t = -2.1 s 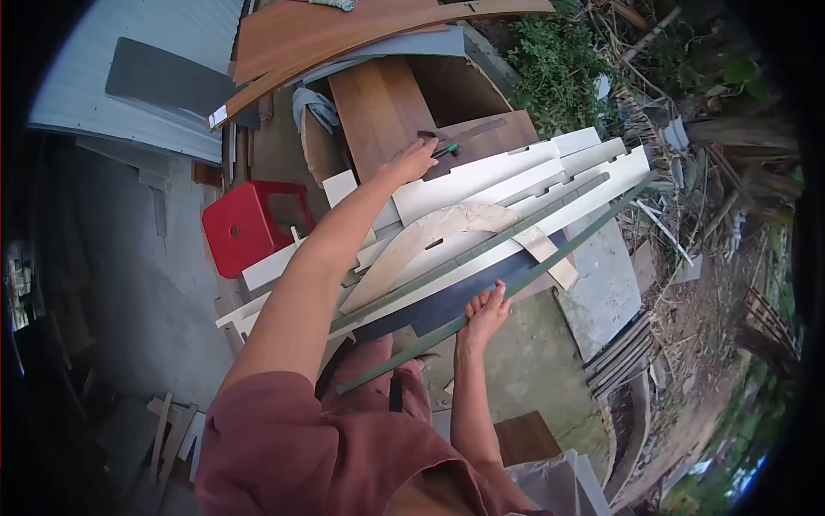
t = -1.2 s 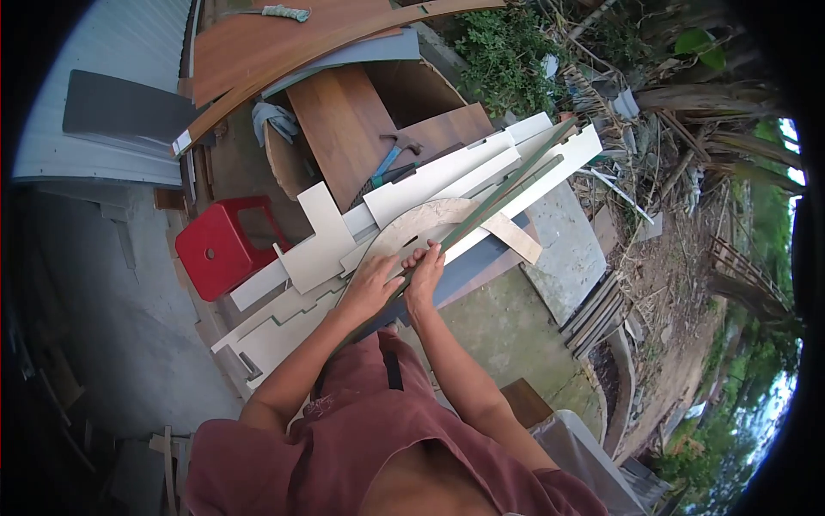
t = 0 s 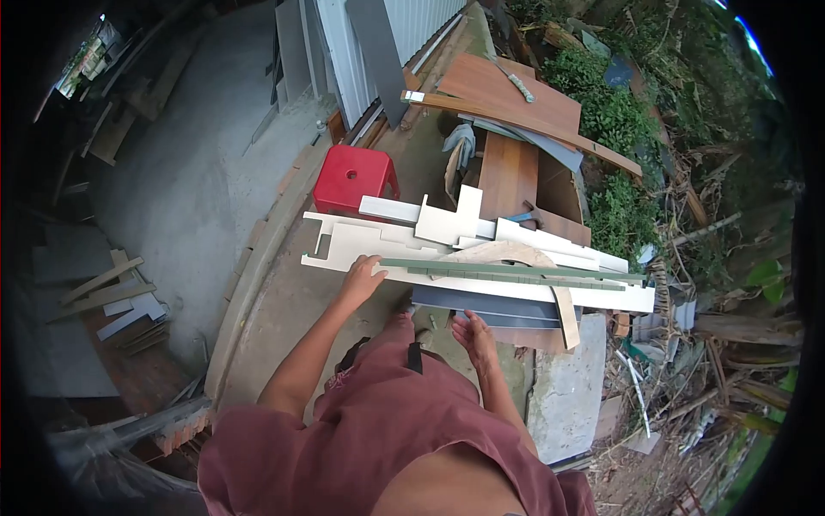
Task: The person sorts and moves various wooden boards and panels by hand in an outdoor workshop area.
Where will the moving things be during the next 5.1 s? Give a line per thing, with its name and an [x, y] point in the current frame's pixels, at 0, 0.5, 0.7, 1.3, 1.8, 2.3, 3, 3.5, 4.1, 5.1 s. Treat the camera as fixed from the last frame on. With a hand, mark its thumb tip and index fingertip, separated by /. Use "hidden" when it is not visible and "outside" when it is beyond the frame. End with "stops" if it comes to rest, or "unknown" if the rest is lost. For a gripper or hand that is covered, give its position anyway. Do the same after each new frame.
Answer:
left hand: [385, 273]/[380, 258] [301, 386]/[302, 392] [285, 376]/[289, 380] [207, 308]/[210, 309] [190, 238]/[193, 243] [210, 202]/[208, 209] [214, 114]/[216, 118] [283, 81]/[284, 85] [435, 41]/[440, 45] [487, 71]/[485, 77]
right hand: [475, 315]/[468, 310] [406, 306]/[401, 303] [351, 307]/[350, 306] [272, 237]/[279, 238] [260, 172]/[264, 177] [277, 138]/[285, 144] [287, 156]/[291, 165] [327, 150]/[329, 158] [413, 75]/[421, 83] [526, 78]/[530, 78]

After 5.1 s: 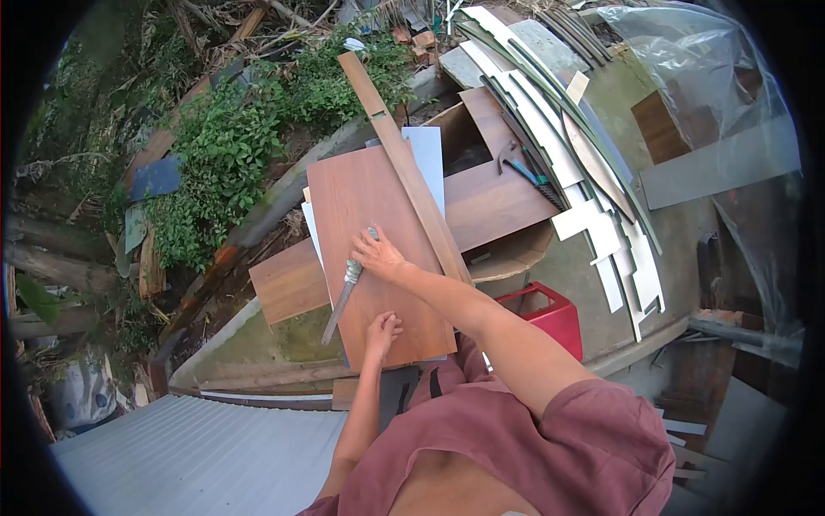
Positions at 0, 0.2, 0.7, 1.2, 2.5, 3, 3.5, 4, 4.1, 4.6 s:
long knife with wrapped handle: [351, 277] [344, 275] [514, 163] stops
long narrow brown plank: [410, 174] [410, 174] [410, 174] [419, 192] [528, 161] [565, 158] [552, 141] stops
left hand: [392, 316]/[393, 313] [396, 311]/[396, 309] [436, 286]/[434, 285] [453, 283]/[443, 279] [573, 224]/[574, 236] [599, 209]/[587, 222] [344, 281]/[336, 287] [340, 316]/[340, 324] [345, 316]/[342, 320] [339, 312]/[345, 320]
right hand: [363, 255]/[355, 250] [374, 265]/[366, 258] [521, 189]/[533, 175] [487, 302]/[496, 276] [590, 294]/[605, 275] [611, 273]/[624, 258] [603, 259]/[617, 241] [448, 333]/[453, 335] [444, 329]/[448, 330] [442, 334]/[446, 334]

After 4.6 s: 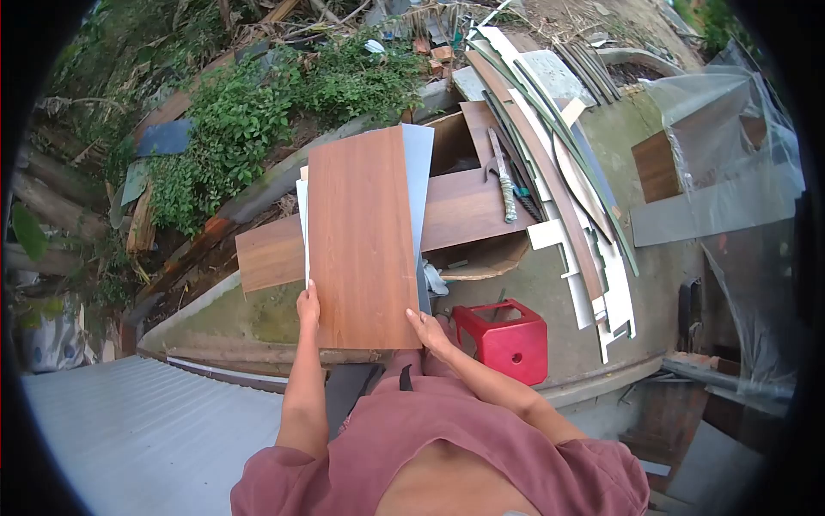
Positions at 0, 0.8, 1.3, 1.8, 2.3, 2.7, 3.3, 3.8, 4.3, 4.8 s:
large reddish-brown panel: [362, 239] [283, 278] [251, 285] [278, 260] [274, 252] stops
glossy blue-gray board: hidden [335, 246] [335, 246] [335, 246] [335, 246] [349, 239] [406, 241] [550, 192] [556, 180] [559, 171]
light blue-gray board: [419, 193] [419, 193] [419, 193] [419, 193] [419, 193] [402, 234] [404, 223] stops
left hand: [311, 280]/[315, 292] [273, 361]/[291, 362] [226, 334]/[235, 345] [251, 313]/[252, 321] [272, 303]/[265, 303] [346, 307]/[319, 299] [413, 302]/[398, 292] [405, 274]/[404, 277] [411, 263]/[411, 269] [382, 269]/[375, 271]
right hand: [404, 315]/[409, 319] [321, 310]/[332, 321] [287, 343]/[291, 337] [342, 313]/[344, 312] [405, 291]/[416, 287] [396, 296]/[419, 273] [450, 296]/[447, 307] [585, 235]/[581, 246] [593, 215]/[591, 230] [568, 218]/[578, 217]

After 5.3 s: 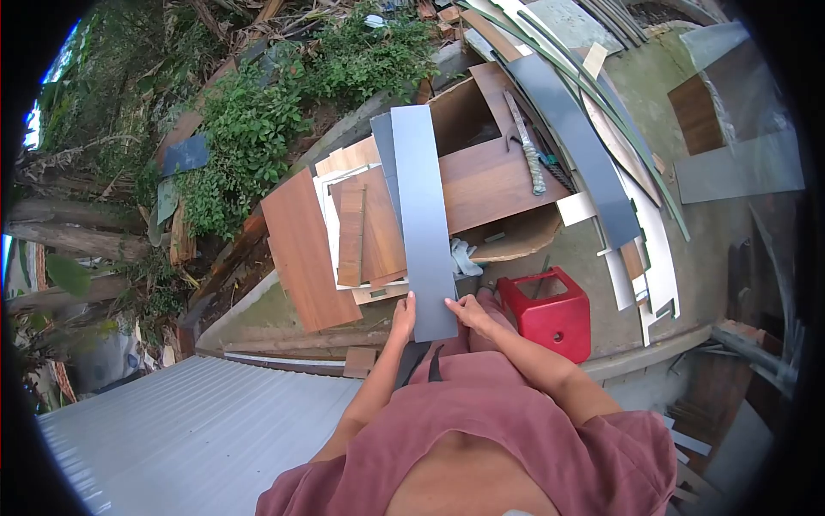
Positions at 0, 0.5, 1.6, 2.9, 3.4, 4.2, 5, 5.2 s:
light blue-gray board: [424, 222] [467, 224] [596, 161] [587, 156] stops
blue-gray board with scored lines: [388, 174] [388, 174] [388, 174] [443, 214] [608, 162] [613, 154] stops
left hand: [411, 291]/[411, 300] [455, 256]/[463, 266] [511, 171]/[509, 179] [404, 179]/[430, 183] [590, 125]/[605, 143] [416, 263]/[418, 269] [358, 264]/[332, 258] [349, 263]/[325, 260]
right hand: [446, 300]/[457, 307] [501, 289]/[506, 300] [657, 225]/[654, 236] [486, 289]/[497, 298] [670, 240]/[667, 246] [661, 229]/[665, 229] [421, 245]/[431, 247] [422, 246]/[431, 246]

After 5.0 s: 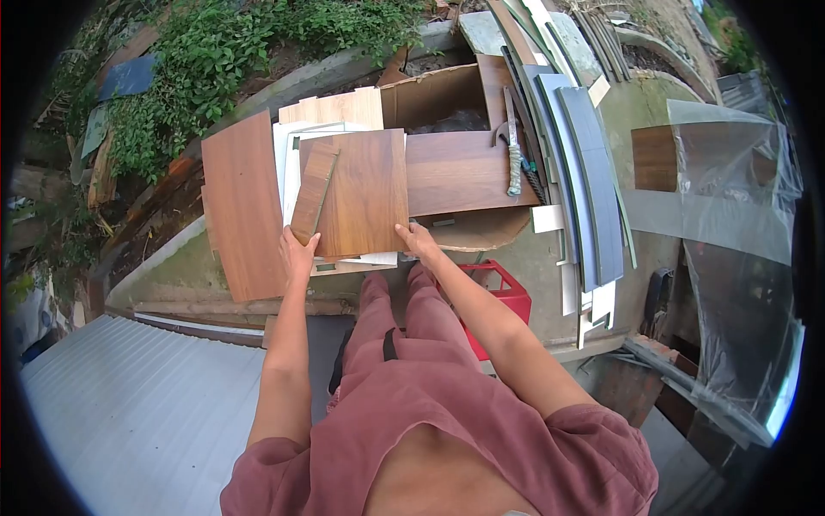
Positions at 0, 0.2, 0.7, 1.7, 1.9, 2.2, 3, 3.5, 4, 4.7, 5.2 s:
green and black utility knife: [528, 164] [528, 164] [528, 164] [528, 164] [528, 164] [528, 164] [528, 164] [522, 147] [513, 138] [540, 180] [539, 175]
small wood-grain offcut: [313, 193] [307, 192] [235, 219] [254, 220] stops
square wood-grain panel: [357, 192] [352, 195] [344, 195] [372, 183] [444, 130] [492, 129] [492, 148] [493, 146] [495, 147] [499, 153] [507, 164]
left hand: [318, 236]/[288, 224] [310, 233]/[281, 226] [252, 244]/[234, 255] [346, 224]/[370, 201] [406, 161]/[408, 133] [487, 129]/[468, 123] [485, 142]/[472, 135] [486, 139]/[472, 134] [490, 138]/[475, 132] [494, 143]/[485, 139] [504, 162]/[493, 154]
right hand: [396, 226]/[401, 228] [399, 227]/[402, 227] [399, 235]/[399, 240] [432, 212]/[415, 225] [509, 184]/[499, 186] [531, 171]/[538, 172] [529, 152]/[539, 155] [525, 143]/[541, 147] [519, 142]/[533, 146] [555, 180]/[541, 172] [557, 190]/[564, 174]

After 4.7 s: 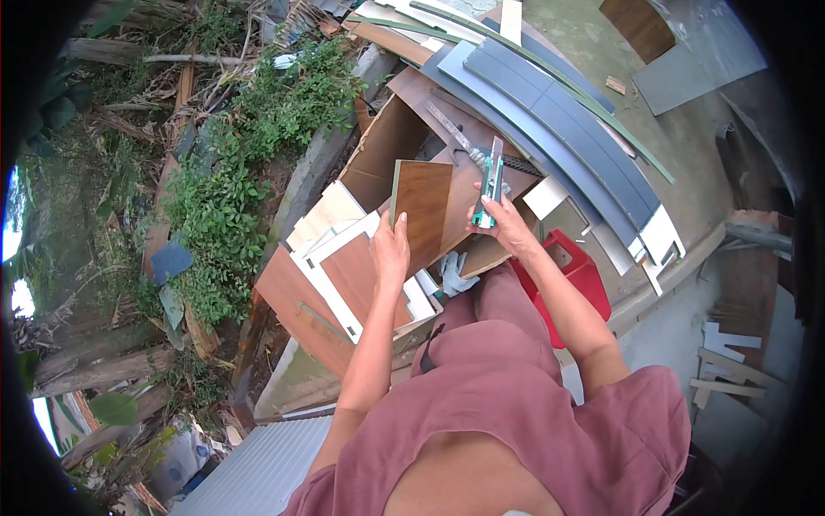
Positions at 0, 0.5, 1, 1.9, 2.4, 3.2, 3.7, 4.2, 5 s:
green and black utility knife: [490, 188] [477, 193] [471, 188] [476, 175] [450, 212] [452, 225] [496, 183] [496, 184] [493, 220]
square wood-grain panel: [420, 210] [435, 213] [436, 218] [421, 226] [426, 216] [427, 224] [434, 226] [426, 229] [461, 254]
left hand: [401, 214]/[398, 211] [419, 224]/[412, 219] [419, 245]/[411, 238] [406, 258]/[400, 246] [416, 272]/[407, 260] [407, 229]/[403, 220] [412, 245]/[408, 231] [406, 252]/[402, 238] [451, 255]/[438, 243]
right hand: [485, 196]/[477, 188] [487, 211]/[488, 187] [486, 198]/[482, 184] [486, 191]/[487, 177] [473, 230]/[457, 202] [478, 250]/[458, 218] [512, 206]/[505, 181] [513, 206]/[506, 182] [502, 242]/[501, 222]

